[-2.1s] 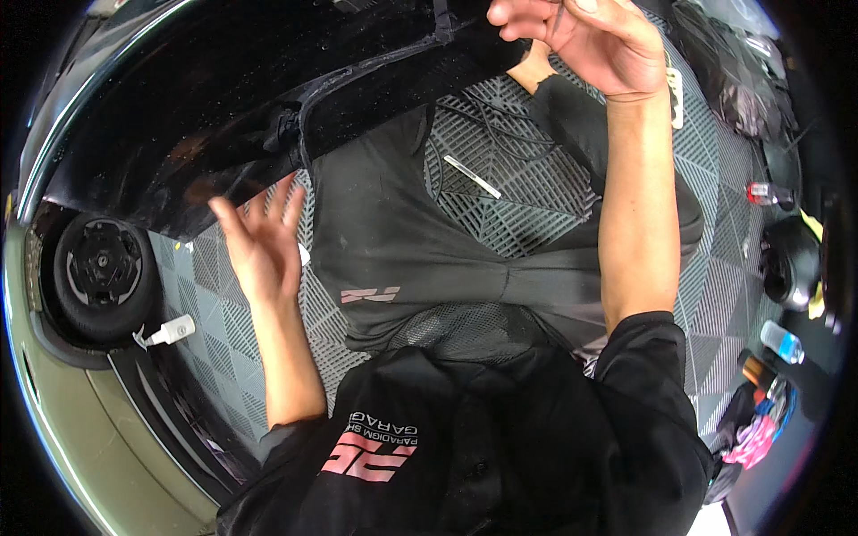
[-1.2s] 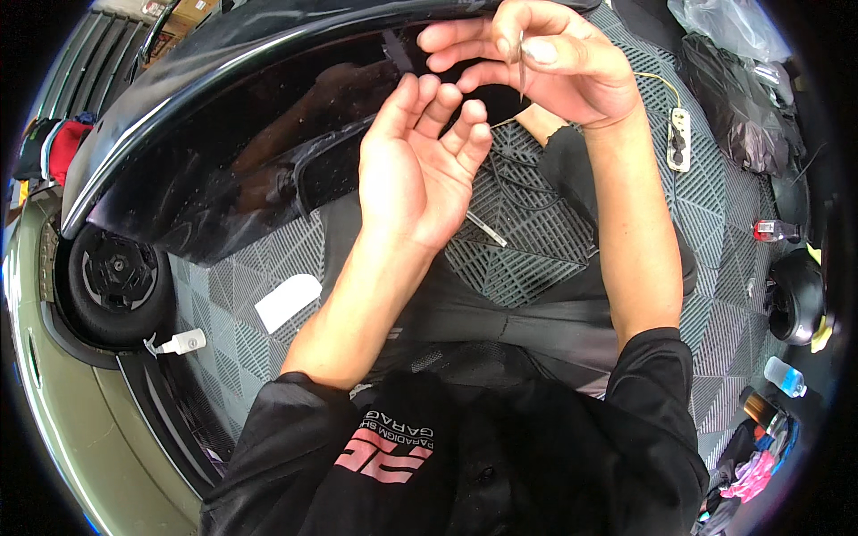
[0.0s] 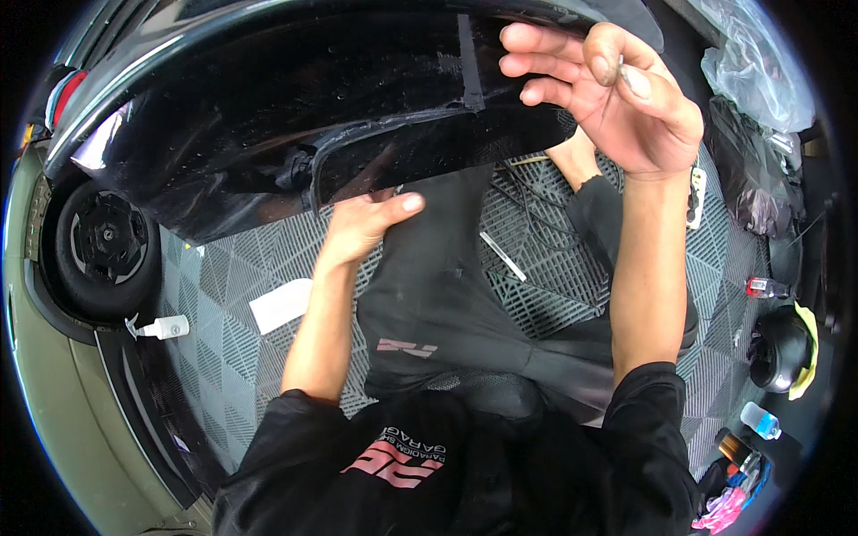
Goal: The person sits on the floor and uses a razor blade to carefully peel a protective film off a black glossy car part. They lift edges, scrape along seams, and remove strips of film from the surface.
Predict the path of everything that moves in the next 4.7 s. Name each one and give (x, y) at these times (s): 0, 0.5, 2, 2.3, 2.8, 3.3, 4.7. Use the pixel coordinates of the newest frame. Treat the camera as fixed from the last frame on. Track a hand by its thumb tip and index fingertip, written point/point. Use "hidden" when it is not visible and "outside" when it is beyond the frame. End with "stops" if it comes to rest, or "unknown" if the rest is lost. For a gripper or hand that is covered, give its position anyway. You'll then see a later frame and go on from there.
metal razor blade: (613, 83) (670, 14) (596, 8) outside outside outside outside
left hand: (415, 194)/(387, 140) (310, 109)/(379, 24) (266, 53)/outside (282, 19)/outside (262, 58)/outside (277, 39)/outside (285, 28)/outside
right hand: (641, 85)/(604, 83) (701, 26)/(663, 12) (608, 19)/(606, 2) outside outside outside outside

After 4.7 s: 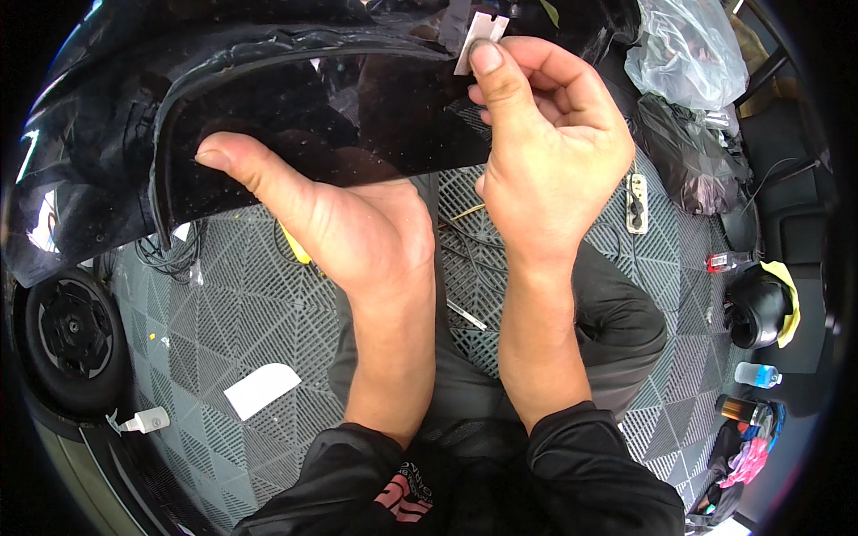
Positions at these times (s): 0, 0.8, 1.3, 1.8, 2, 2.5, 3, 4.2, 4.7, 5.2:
metal razor blade: (481, 42) (473, 44) (473, 44) (477, 41) (475, 43) (470, 45) (466, 50) (491, 46) (493, 44) (476, 48)
left hand: (201, 170)/(254, 70) (194, 170)/(255, 68) (195, 168)/(253, 75) (202, 158)/(257, 68) (207, 163)/(257, 73) (203, 169)/(257, 81) (202, 180)/(261, 95) (212, 183)/(276, 85) (211, 189)/(273, 81) (205, 190)/(288, 91)

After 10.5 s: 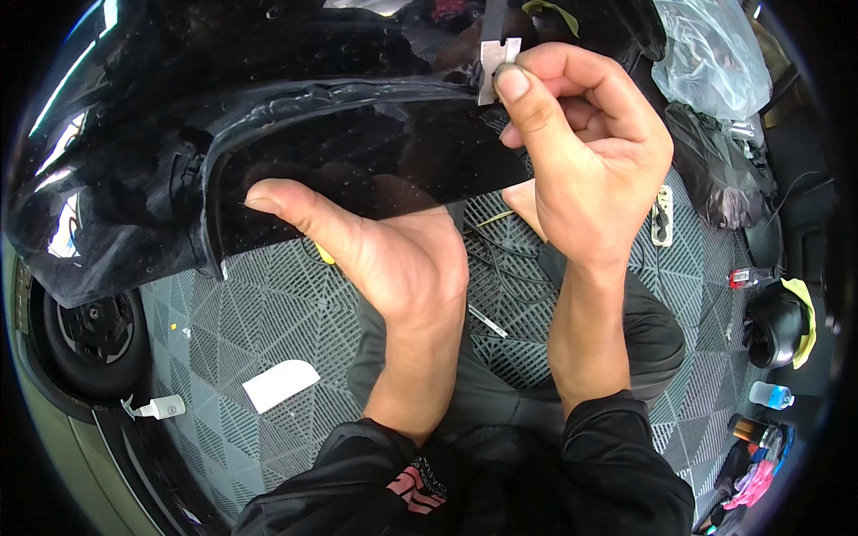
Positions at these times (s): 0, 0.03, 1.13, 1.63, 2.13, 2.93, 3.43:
left hand: (241, 215)/(311, 106) (242, 213)/(314, 105) (249, 197)/(310, 94) (246, 197)/(319, 94) (250, 198)/(311, 93) (252, 201)/(327, 98) (251, 202)/(325, 97)

